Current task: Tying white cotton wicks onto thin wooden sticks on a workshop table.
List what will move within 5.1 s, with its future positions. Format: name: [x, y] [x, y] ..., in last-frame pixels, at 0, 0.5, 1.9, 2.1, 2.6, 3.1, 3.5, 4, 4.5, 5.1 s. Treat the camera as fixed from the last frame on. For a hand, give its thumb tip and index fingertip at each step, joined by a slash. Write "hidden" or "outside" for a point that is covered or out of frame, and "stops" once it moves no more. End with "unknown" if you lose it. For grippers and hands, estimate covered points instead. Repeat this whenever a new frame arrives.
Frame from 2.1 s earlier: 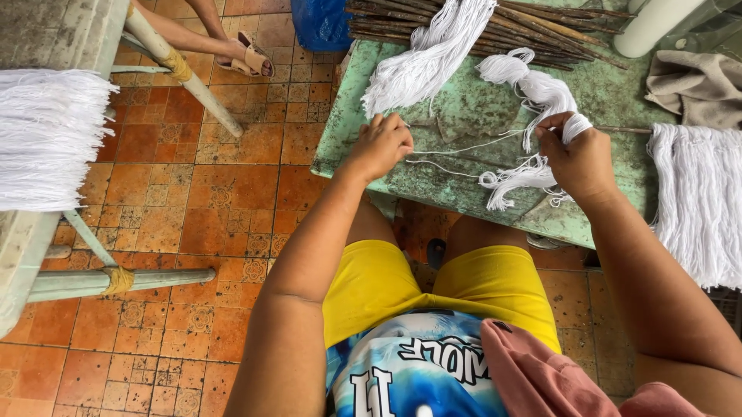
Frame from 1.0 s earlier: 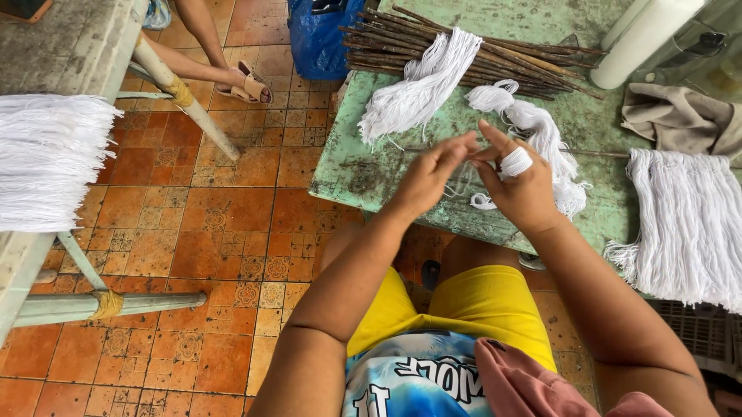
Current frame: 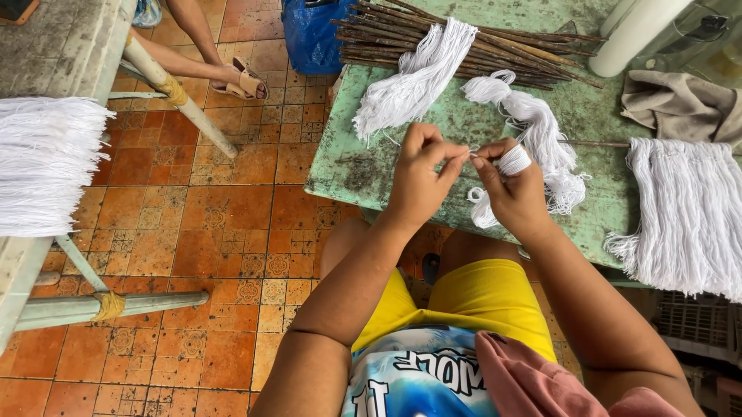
folded bunch of white cotton wicks: [512, 162] [524, 165] hidden [676, 178] [549, 156] [537, 141] [475, 158] [495, 144] [566, 180] [578, 162]
single white cotton wick: hidden hidden hidden hidden [439, 96] [292, 149] [434, 119] [451, 153] [456, 178] [467, 165]
left hand: [465, 153]/[463, 151] [467, 157]/[468, 159] [552, 186]/[554, 177] [562, 189]/[561, 183] [341, 34]/[340, 35] [320, 55]/[324, 57] [407, 93]/[407, 86] [454, 162]/[461, 154] [394, 153]/[392, 160] [410, 163]/[405, 170]

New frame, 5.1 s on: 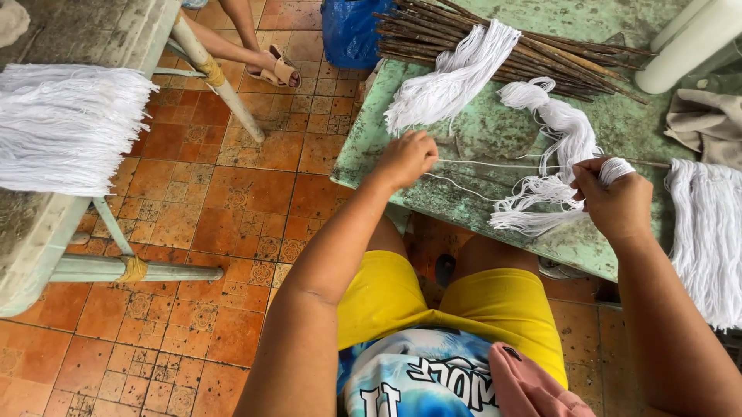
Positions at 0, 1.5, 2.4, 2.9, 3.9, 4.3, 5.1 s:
folded bunch of white cotton wicks: [610, 173] [563, 165] [555, 171] [547, 175] [611, 185] [571, 185] [552, 157]
single white cotton wick: [493, 166] [516, 163] [515, 168] [514, 161] hidden hidden hidden
left hand: [435, 159]/[429, 164] [513, 170]/[514, 159] [510, 170]/[510, 167] [505, 164]/[506, 159] [487, 180]/[483, 183] [500, 170]/[495, 163] [457, 139]/[464, 136]
right hand: [578, 169]/[575, 174] [523, 163]/[524, 159] [521, 161]/[521, 162] [532, 156]/[525, 163] [565, 201]/[591, 183] [543, 176]/[544, 167] [512, 170]/[512, 143]

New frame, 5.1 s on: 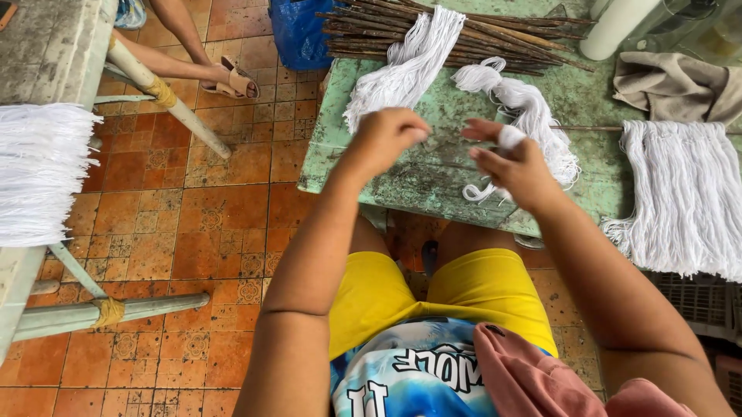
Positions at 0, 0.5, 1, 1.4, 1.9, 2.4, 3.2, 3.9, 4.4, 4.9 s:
folded bunch of white cotton wicks: [510, 139] [474, 143] [531, 141] [543, 143] [558, 138] [561, 133] [530, 138] [528, 128] [507, 145] [488, 141]
single white cotton wick: hidden [442, 133] [446, 143] [458, 159] [467, 165] [483, 160] [445, 165] [447, 157] [464, 142] [454, 126]
left hand: [417, 133]/[423, 129] [443, 130]/[439, 128] [398, 147]/[399, 148] [412, 160]/[409, 154] [407, 153]/[403, 158] [457, 156]/[450, 158] [387, 175]/[384, 172] [394, 140]/[391, 134] [462, 145]/[462, 140] [447, 131]/[445, 130]
right hand: [475, 157]/[471, 130] [444, 147]/[446, 139] [500, 140]/[500, 142] [513, 148]/[513, 152] [535, 130]/[538, 135] [530, 132]/[533, 139] [502, 146]/[507, 154] [497, 134]/[495, 131] [471, 138]/[470, 136] [458, 138]/[458, 138]

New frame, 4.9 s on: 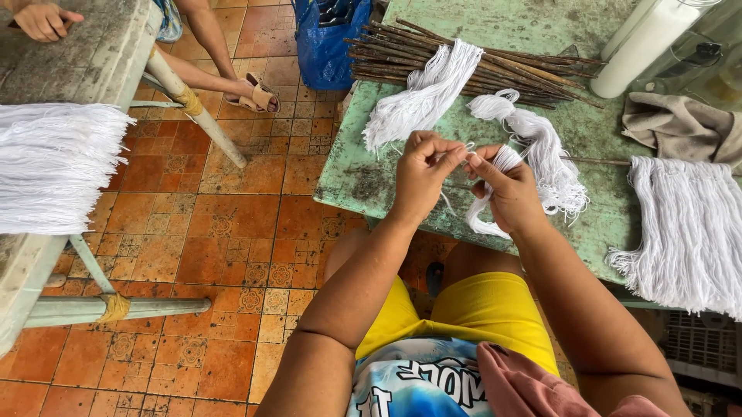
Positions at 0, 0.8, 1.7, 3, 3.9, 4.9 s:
folded bunch of white cotton wicks: [501, 164] [515, 162] [493, 170] [617, 175] [537, 187] [489, 155]
left hand: [463, 152]/[460, 152] [463, 158]/[463, 156] [461, 158]/[461, 156] [467, 198]/[467, 199] [477, 158]/[474, 163] [473, 142]/[469, 136]
right hand: [472, 160]/[472, 160] [479, 161]/[475, 158] [500, 148]/[496, 160] [570, 182]/[583, 172] [516, 170]/[512, 169] [458, 169]/[458, 135]

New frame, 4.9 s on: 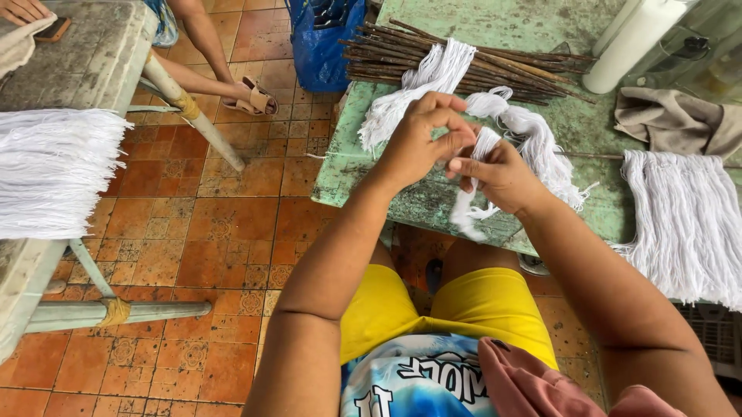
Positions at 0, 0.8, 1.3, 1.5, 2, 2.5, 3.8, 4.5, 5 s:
folded bunch of white cotton wicks: [482, 148] [529, 141] [555, 176] [554, 172] [526, 157] [600, 122] [499, 159] [515, 159] [486, 187]
single white cotton wick: [446, 148] [478, 148] [445, 186] [452, 184] [441, 184] [457, 144] [463, 149] [468, 155] hidden
left hand: [466, 136]/[462, 130] [466, 164]/[468, 166] [396, 171]/[396, 166] [417, 179]/[414, 175] [388, 197]/[384, 198] [369, 165]/[366, 165] [456, 150]/[452, 148] [463, 158]/[461, 155] [477, 167]/[478, 165]
right hand: [451, 163]/[451, 130] [495, 147]/[493, 148] [531, 178]/[529, 180] [528, 172]/[527, 176] [502, 158]/[502, 157] [553, 123]/[569, 99] [466, 158]/[467, 158] [480, 150]/[484, 157] [449, 215]/[450, 188]

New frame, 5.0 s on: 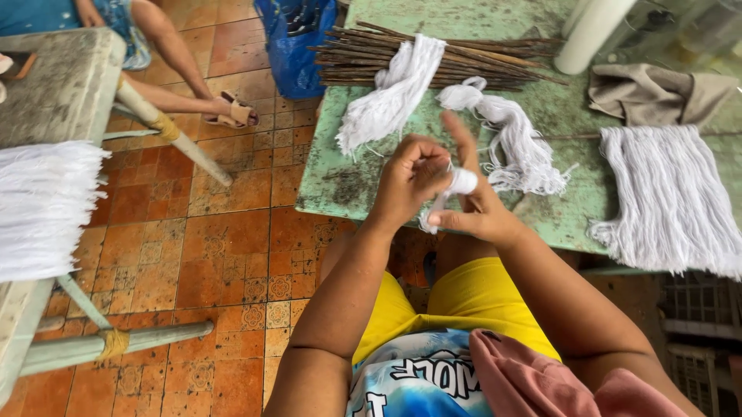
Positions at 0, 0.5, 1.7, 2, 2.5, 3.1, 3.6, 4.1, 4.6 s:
folded bunch of white cotton wicks: [459, 183] [626, 143] [545, 155] [474, 161] [527, 179] [553, 181] [531, 181] [576, 130] [468, 159]
single white cotton wick: hidden hidden [291, 147] [346, 154] [433, 165] [445, 168] [437, 176] [446, 142] [446, 158]
left hand: [451, 163]/[451, 161] [440, 184]/[438, 190] [224, 120]/[227, 115] [380, 133]/[388, 133] [378, 153]/[377, 153] [387, 157]/[386, 158] [389, 166]/[384, 167] [361, 160]/[358, 160] [442, 151]/[452, 140]
right hand: [426, 215]/[424, 188] [585, 157]/[590, 144] [523, 173]/[532, 160] [445, 170]/[436, 159] [497, 183]/[497, 189] [521, 181]/[524, 187] [500, 184]/[502, 189] [535, 126]/[544, 126] [443, 155]/[443, 153]

